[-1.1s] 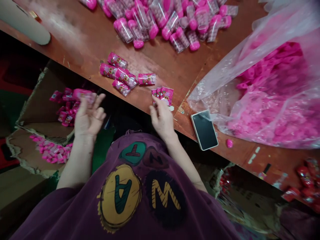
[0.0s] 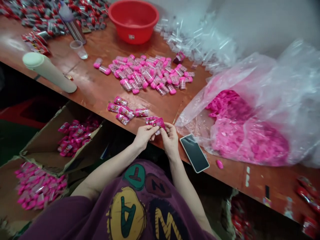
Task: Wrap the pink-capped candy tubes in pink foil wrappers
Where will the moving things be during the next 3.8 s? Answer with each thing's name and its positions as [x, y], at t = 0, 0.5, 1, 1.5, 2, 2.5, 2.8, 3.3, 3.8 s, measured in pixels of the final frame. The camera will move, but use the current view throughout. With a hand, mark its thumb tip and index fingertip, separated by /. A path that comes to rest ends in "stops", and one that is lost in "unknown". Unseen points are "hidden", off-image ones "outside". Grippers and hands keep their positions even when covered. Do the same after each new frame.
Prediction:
pink-capped candy tube: hidden hidden [166, 90] [170, 119] [165, 140] [159, 140] [157, 140] [153, 139] [151, 136]
pink foil wrapper: [155, 123] [153, 120] [149, 117] [148, 122] [153, 127] [154, 128] [153, 131] [152, 132] [150, 133]
pink-capped candy tube: hidden hidden [160, 92] [159, 101] stops
left hand: [163, 126]/[156, 135] [154, 119]/[148, 128] [149, 116]/[147, 125] [148, 114]/[144, 123] [154, 124]/[149, 133] [157, 132]/[155, 135] [158, 134]/[154, 142] [156, 133]/[151, 142] [156, 137]/[151, 146]
right hand: [160, 128]/[162, 124] [165, 103]/[161, 105] [163, 91]/[165, 87] [169, 114]/[168, 111] [165, 140]/[168, 134] [157, 141]/[162, 133] [154, 141]/[157, 133] [153, 144]/[156, 136] [153, 141]/[156, 133]

